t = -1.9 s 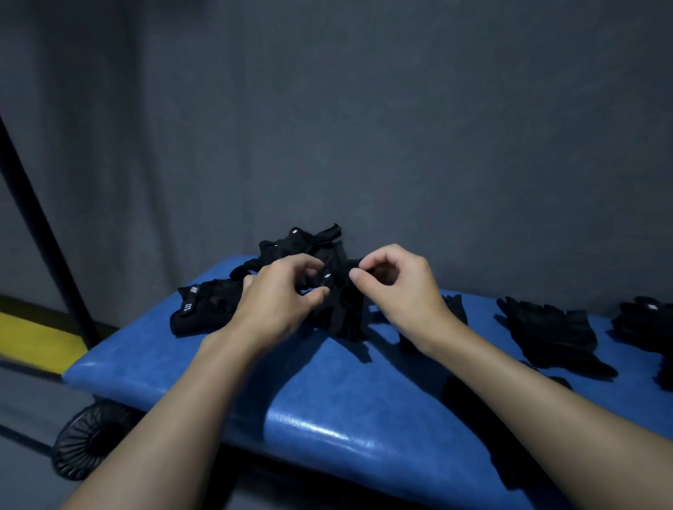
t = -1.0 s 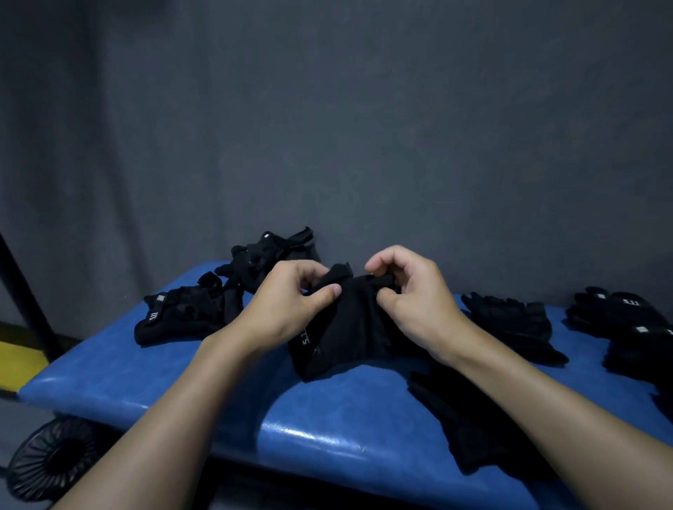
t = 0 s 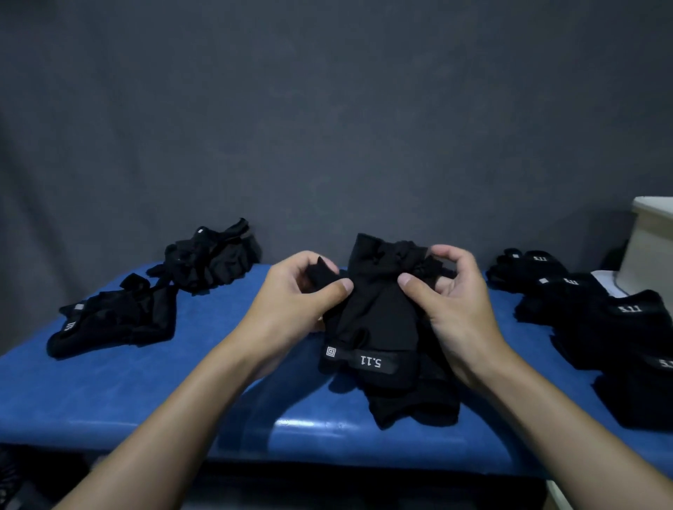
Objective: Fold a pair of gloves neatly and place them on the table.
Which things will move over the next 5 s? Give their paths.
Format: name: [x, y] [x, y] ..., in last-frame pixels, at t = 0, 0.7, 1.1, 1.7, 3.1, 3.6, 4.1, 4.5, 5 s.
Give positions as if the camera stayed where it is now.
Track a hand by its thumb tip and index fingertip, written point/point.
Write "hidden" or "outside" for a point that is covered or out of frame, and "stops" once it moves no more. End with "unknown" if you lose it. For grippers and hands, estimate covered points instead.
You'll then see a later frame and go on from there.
black fingerless glove with 5.11 strap: [381, 310] [401, 311] [402, 352] [413, 360] [418, 358] [396, 363] [400, 366] [405, 371] [416, 360]
left hand: [350, 281]/[341, 278] [363, 300]/[359, 282] [370, 335]/[369, 320] [392, 350]/[387, 335] [387, 401]/[400, 360] [327, 320]/[333, 312] [349, 339]/[360, 341] [401, 354]/[410, 321] [410, 385]/[403, 343]
right hand: [399, 275]/[424, 247] [419, 318]/[419, 283] [423, 341]/[424, 312] [465, 321]/[441, 322] [437, 357]/[437, 359] [417, 356]/[394, 335] [411, 402]/[386, 350] [415, 383]/[393, 352] [435, 373]/[425, 324]

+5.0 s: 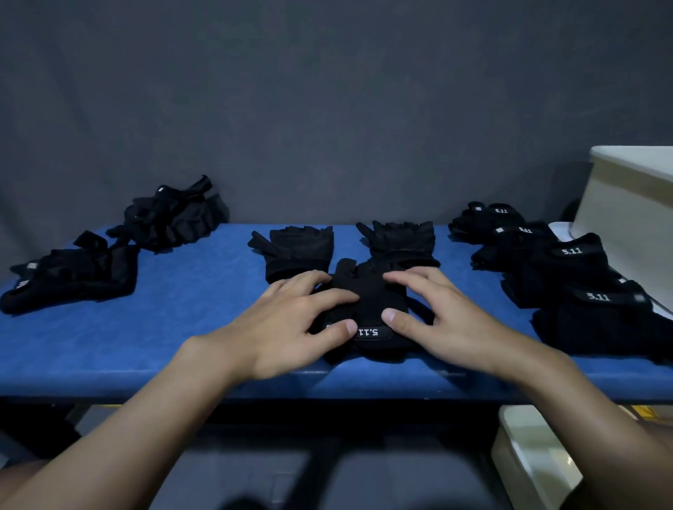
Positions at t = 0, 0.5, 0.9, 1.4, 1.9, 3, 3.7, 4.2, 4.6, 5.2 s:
black fingerless glove with 5.11 strap: [368, 303] [365, 302] [365, 303] [362, 305] [363, 307] [367, 297] [365, 288] [367, 288] [366, 280] [394, 266]
black fingerless glove: [368, 352] [368, 352] [368, 352] [368, 352] [362, 349] [366, 321] [367, 312] [368, 304] [363, 299] [383, 287]
left hand: [357, 323]/[359, 290] [336, 258]/[354, 273] [338, 285]/[335, 268] [345, 315]/[358, 300] [346, 359]/[344, 328] [344, 285]/[338, 298] [344, 289]/[341, 259] [354, 285]/[341, 263] [371, 231]/[384, 226] [350, 246]/[358, 250]
right hand: [382, 312]/[380, 271] [388, 296]/[387, 274] [387, 288]/[390, 262] [380, 319]/[368, 310] [386, 361]/[389, 334] [392, 290]/[394, 255] [379, 280]/[388, 261] [362, 307]/[362, 271] [382, 298]/[381, 267] [403, 286]/[413, 235]

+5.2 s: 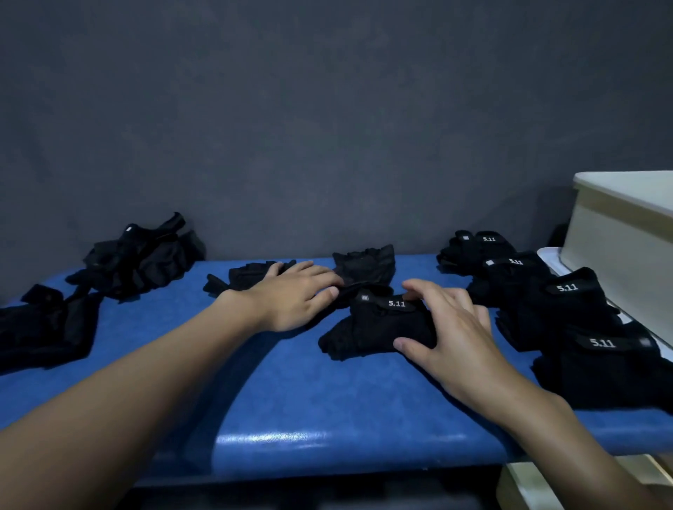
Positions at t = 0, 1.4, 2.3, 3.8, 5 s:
black fingerless glove with 5.11 strap: [381, 321] [385, 269] [391, 251] [396, 253] [396, 253]
black fingerless glove: [370, 339] [374, 285] [377, 266] [396, 266] [396, 266]
black fingerless glove: [250, 279] [250, 279] [250, 279] [202, 327] [225, 325]
left hand: [334, 285]/[343, 287] [293, 304]/[296, 292] [288, 298]/[298, 284] [204, 345]/[223, 336] [4, 354]/[16, 323]
right hand: [392, 333]/[400, 276] [384, 286]/[385, 258] [381, 267]/[394, 249] [226, 334]/[232, 339] [67, 352]/[64, 334]

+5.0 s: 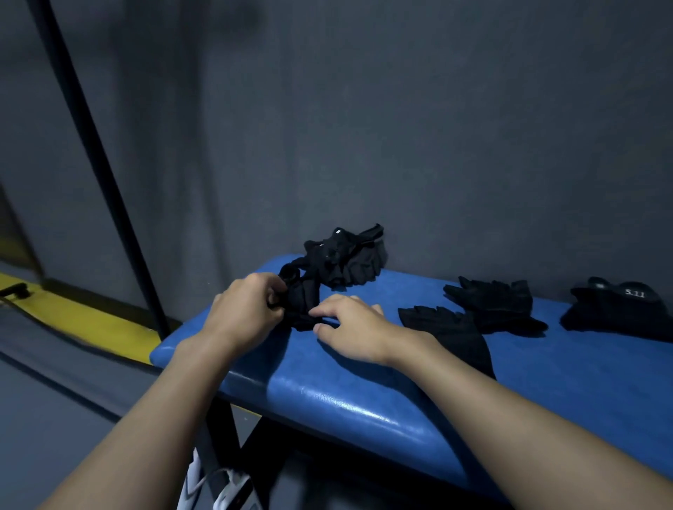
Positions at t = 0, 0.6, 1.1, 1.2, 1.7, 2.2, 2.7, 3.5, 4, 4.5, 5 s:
black fingerless glove with 5.11 strap: [294, 300] [297, 299] [318, 284] [325, 276] [394, 288] [458, 290] [453, 302] [434, 337] [422, 334] [456, 354] [508, 374]
left hand: [278, 309]/[284, 289] [290, 273]/[292, 278] [312, 246]/[318, 246] [307, 243]/[313, 229] [368, 247]/[367, 255] [440, 260]/[434, 256] [444, 283]/[433, 246] [429, 315]/[435, 302] [419, 328]/[418, 320] [456, 354]/[458, 339] [511, 365]/[512, 346]
right hand: [316, 320]/[308, 306] [305, 315]/[313, 284] [340, 268]/[331, 269] [347, 260]/[340, 264] [420, 248]/[401, 256] [497, 278]/[487, 265] [492, 286]/[475, 274] [474, 333]/[476, 338] [460, 332]/[464, 318] [498, 367]/[502, 356] [570, 382]/[569, 371]

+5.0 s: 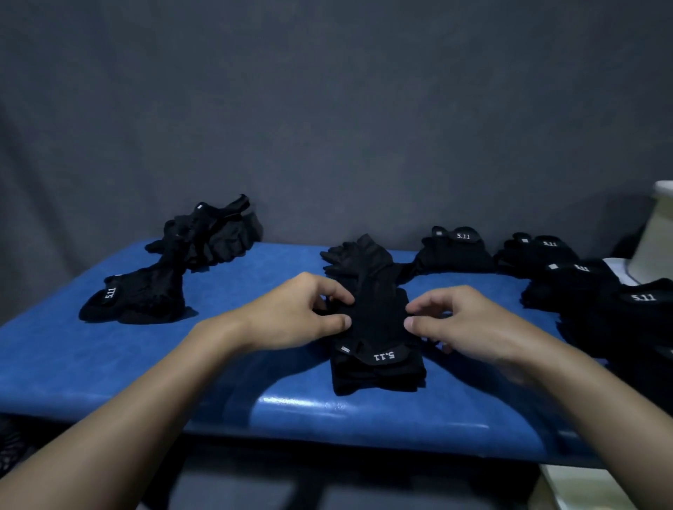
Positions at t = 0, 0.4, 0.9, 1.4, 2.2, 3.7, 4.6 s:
black fingerless glove: [377, 375] [377, 375] [377, 375] [377, 375] [377, 375] [371, 385] [381, 362]
black fingerless glove with 5.11 strap: [375, 324] [371, 320] [375, 324] [375, 325] [356, 329] [364, 337] [376, 336]
left hand: [351, 317]/[357, 299] [343, 306]/[349, 280] [349, 310]/[353, 287] [343, 311]/[352, 282] [342, 336]/[349, 293] [360, 418]/[377, 354] [355, 350]/[364, 309]
right hand: [398, 322]/[400, 312] [402, 309]/[400, 308] [420, 313]/[413, 303] [414, 297]/[400, 305] [368, 350]/[358, 312] [399, 369]/[389, 353] [400, 325]/[386, 320]

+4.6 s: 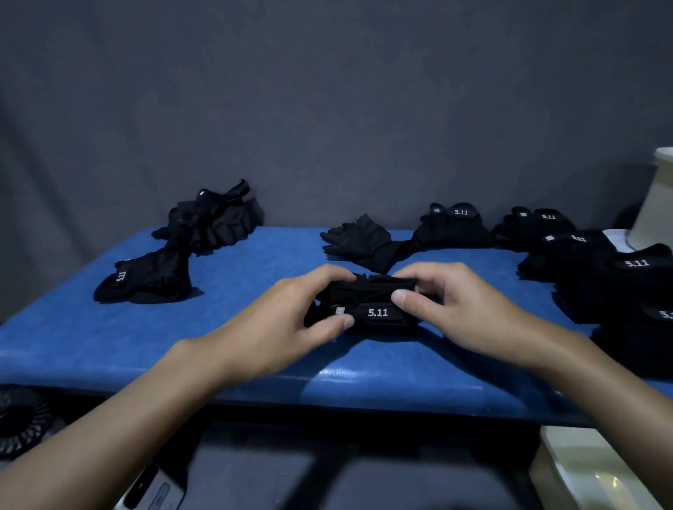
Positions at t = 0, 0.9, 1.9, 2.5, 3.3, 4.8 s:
black fingerless glove: [375, 329] [368, 323] [362, 311] [394, 305] [459, 265] [456, 266]
black fingerless glove: [363, 242] [363, 242] [363, 242] [363, 242] [363, 242] [306, 259]
black fingerless glove with 5.11 strap: [371, 306] [367, 298] [360, 285] [394, 285] [460, 248] [458, 251]
left hand: [351, 319]/[359, 281] [345, 289]/[350, 274] [349, 297]/[337, 285] [380, 310]/[377, 275] [446, 264]/[440, 246] [294, 275]/[297, 260]
right hand: [393, 294]/[381, 290] [381, 291]/[377, 263] [370, 284]/[378, 273] [406, 315]/[412, 282] [469, 267]/[482, 251] [323, 285]/[320, 274]

